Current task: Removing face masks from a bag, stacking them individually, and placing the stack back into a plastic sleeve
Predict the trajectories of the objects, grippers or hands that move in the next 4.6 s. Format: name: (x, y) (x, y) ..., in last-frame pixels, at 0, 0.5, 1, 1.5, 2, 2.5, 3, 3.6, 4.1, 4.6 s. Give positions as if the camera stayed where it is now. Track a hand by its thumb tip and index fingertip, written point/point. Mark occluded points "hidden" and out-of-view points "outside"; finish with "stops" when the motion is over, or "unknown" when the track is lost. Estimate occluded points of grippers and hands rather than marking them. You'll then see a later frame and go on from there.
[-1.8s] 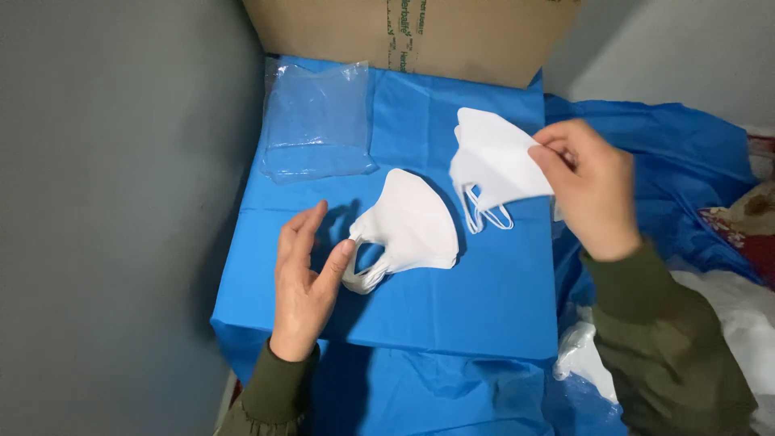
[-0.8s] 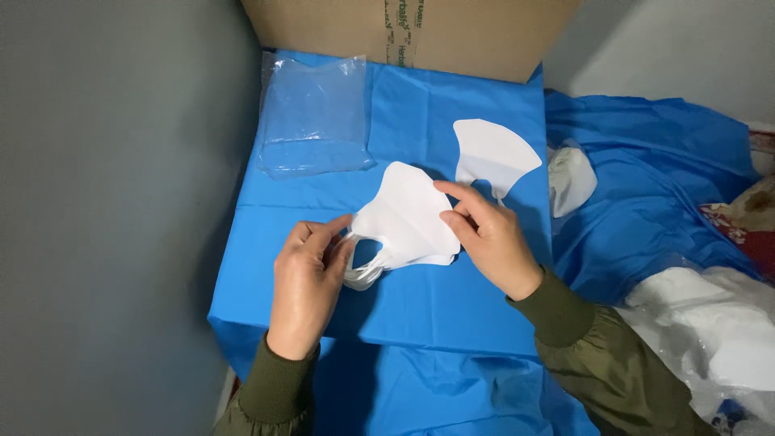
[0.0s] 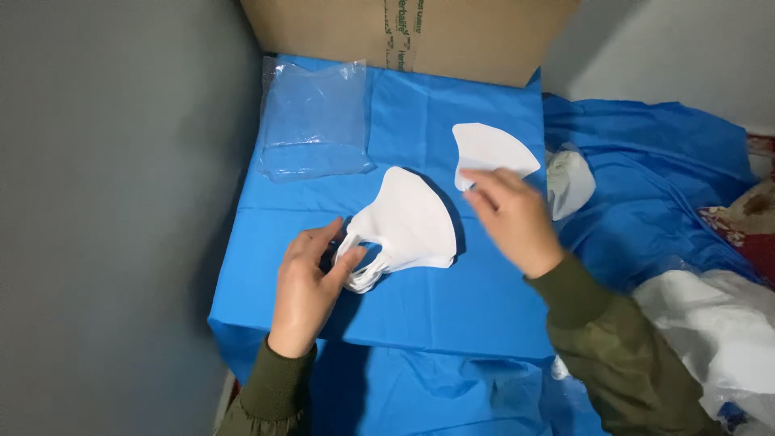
white face mask: (493, 153) (491, 154) (495, 145) (417, 208) (406, 220) hidden hidden hidden hidden hidden
stack of white face masks: (406, 225) (406, 225) (406, 225) (406, 225) (406, 225) (407, 227) (407, 254) (400, 294) (420, 297) (419, 279)
left hand: (360, 252)/(340, 222) (340, 244)/(326, 219) (342, 241)/(321, 209) (361, 241)/(343, 194) (351, 253)/(339, 221) (400, 207)/(363, 190) (409, 227)/(377, 202) (404, 285)/(388, 234) (419, 291)/(411, 265) (404, 283)/(402, 263)
right hand: (467, 194)/(461, 178) (510, 160)/(523, 125) (530, 147)/(526, 140) (458, 218)/(461, 172) (440, 225)/(442, 190) (436, 236)/(458, 191) (437, 258)/(458, 211) (426, 286)/(439, 223) (448, 288)/(443, 234) (436, 293)/(435, 235)

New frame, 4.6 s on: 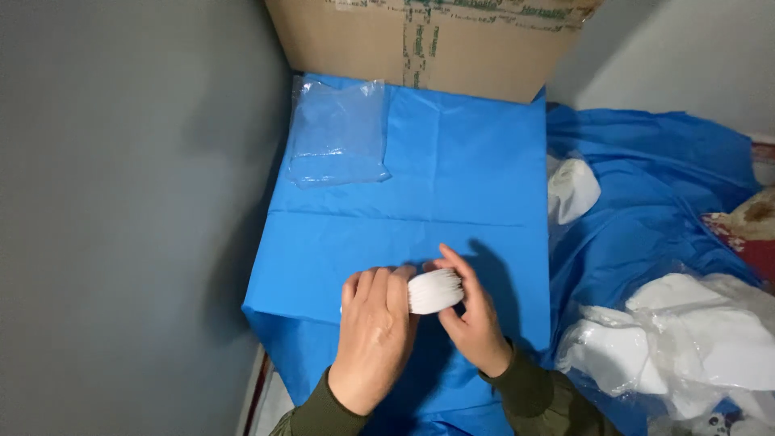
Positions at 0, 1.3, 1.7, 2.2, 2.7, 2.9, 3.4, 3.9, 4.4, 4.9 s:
stack of white face masks: (430, 292) (418, 277) (421, 278) (422, 279) (423, 278) (417, 274) (412, 280) (395, 277) (389, 260) (391, 255)
clear plastic sleeve: (339, 131) (339, 131) (339, 131) (339, 131) (339, 131) (339, 131) (339, 131) (380, 187) stops
left hand: (415, 292)/(414, 275) (420, 294)/(405, 270) (419, 297)/(408, 277) (420, 299)/(403, 281) (365, 328)/(367, 293) (376, 315)/(367, 277) (315, 164)/(324, 131) (367, 217)/(372, 212) (366, 217)/(367, 208) (363, 215)/(363, 212)
right hand: (443, 301)/(443, 249) (428, 305)/(433, 252) (432, 312)/(431, 250) (438, 296)/(457, 237) (450, 280)/(454, 224) (442, 275)/(445, 227) (445, 284)/(449, 238) (425, 278)/(423, 227) (414, 254)/(402, 216) (416, 254)/(402, 235)

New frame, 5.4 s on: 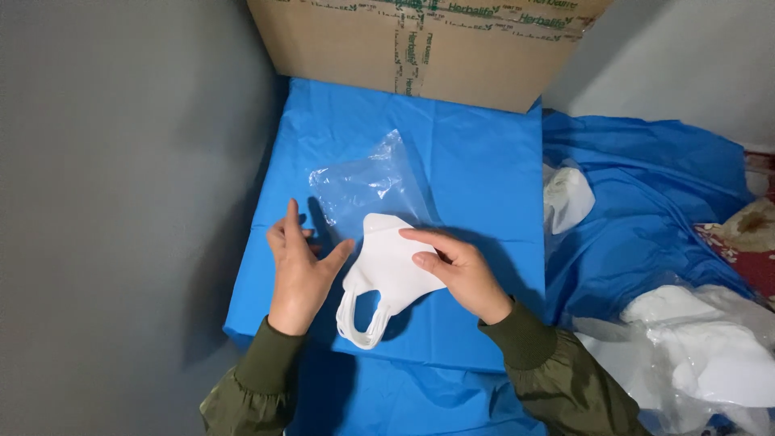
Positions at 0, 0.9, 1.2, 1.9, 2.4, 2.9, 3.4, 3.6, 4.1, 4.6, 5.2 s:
stack of white face masks: (390, 266) (387, 260) (382, 257) (383, 233) (355, 192) (357, 188) (356, 187) (356, 187) (359, 185) (354, 191) (361, 190)
clear plastic sleeve: (371, 194) (370, 197) (372, 196) (364, 194) (348, 191) (351, 191) stops
left hand: (347, 244)/(290, 208) (377, 255)/(364, 237) (367, 241)/(363, 239) (349, 259)/(346, 234) (350, 266)/(302, 218) (340, 266)/(308, 211) (355, 246)/(366, 211) (357, 260)/(368, 244) (361, 212)/(344, 180) (362, 230)/(315, 201) (338, 244)/(324, 217)
right hand: (414, 254)/(403, 230) (408, 317)/(392, 233) (418, 260)/(391, 232) (408, 234)/(366, 214) (359, 209)/(322, 187) (376, 219)/(344, 183) (381, 232)/(363, 196) (382, 240)/(361, 195) (375, 233)/(368, 195) (373, 238)/(371, 194) (383, 259)/(377, 226)

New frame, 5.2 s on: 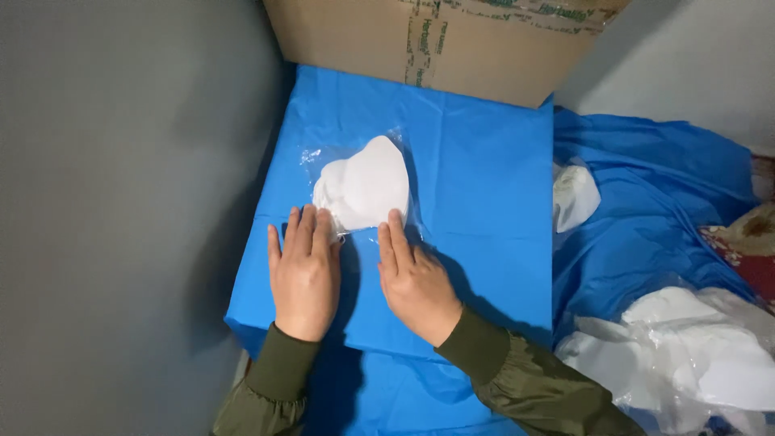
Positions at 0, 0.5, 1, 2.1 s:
left hand: (339, 241)/(325, 214) (340, 232)/(332, 195) (334, 234)/(333, 210) (341, 241)/(337, 239)
right hand: (385, 259)/(381, 225) (382, 277)/(373, 245) (393, 284)/(375, 260) (415, 224)/(416, 229)

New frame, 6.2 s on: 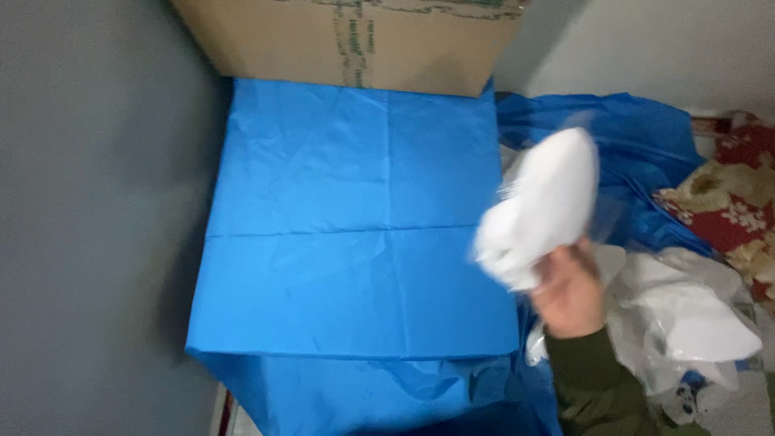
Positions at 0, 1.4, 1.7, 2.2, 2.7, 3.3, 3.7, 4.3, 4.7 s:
clear plastic sleeve: hidden (287, 155) (281, 163) (268, 151) stops
stack of white face masks: hidden (360, 272) (393, 221) (416, 151) (414, 147) (419, 143) stops
white face mask: hidden hidden hidden hidden hidden hidden hidden (455, 123) (419, 184)
left hand: (266, 392)/(245, 366) (224, 98)/(231, 94) (284, 177)/(230, 134) (322, 221)/(296, 195) (302, 214)/(268, 197) (314, 219)/(302, 203) (301, 215)/(300, 210) (290, 211)/(294, 209) (327, 239)/(300, 187)
right hand: (560, 251)/(562, 224) (415, 270)/(414, 229) (454, 222)/(463, 186) (463, 151)/(483, 122) (473, 139)/(484, 115) (470, 145)/(490, 118) (471, 147)/(489, 122) (475, 147)/(493, 114) (443, 212)/(439, 201)

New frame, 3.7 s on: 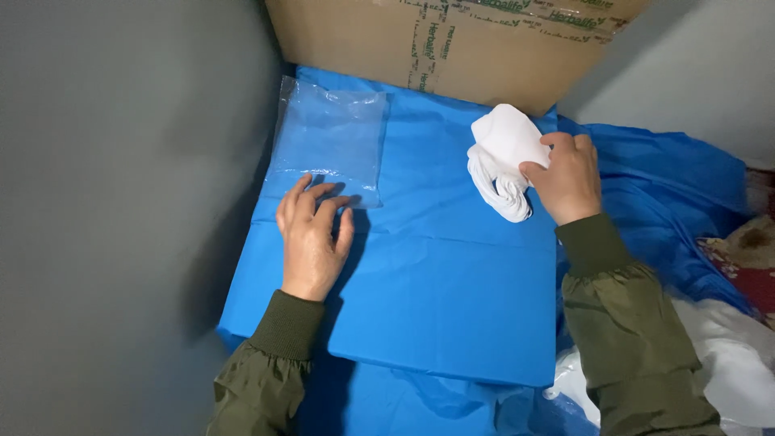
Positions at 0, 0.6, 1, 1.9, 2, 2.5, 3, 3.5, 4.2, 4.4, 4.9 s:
white face mask: hidden (515, 139) (480, 197) (424, 225) (424, 225) (430, 225) (430, 225) (430, 225) hidden hidden hidden
white face mask: hidden hidden hidden hidden hidden hidden (515, 137) (510, 144) (426, 217) stops
left hand: (348, 209)/(347, 204) (340, 204)/(345, 203) (378, 239)/(359, 183) (358, 239)/(370, 228) (359, 239)/(370, 228) (380, 235)/(370, 220) (370, 225)/(365, 214) (367, 226)/(363, 210) (365, 230)/(367, 202) (372, 240)/(380, 215) (365, 239)/(375, 225)
right hand: (524, 165)/(547, 142) (529, 166)/(556, 135) (498, 229)/(495, 216) (450, 238)/(449, 222) (451, 238)/(449, 222) (534, 182)/(548, 159) (521, 167)/(553, 136) (548, 155)/(549, 156) (462, 231)/(463, 197) (464, 232)/(460, 204) (459, 234)/(450, 218)

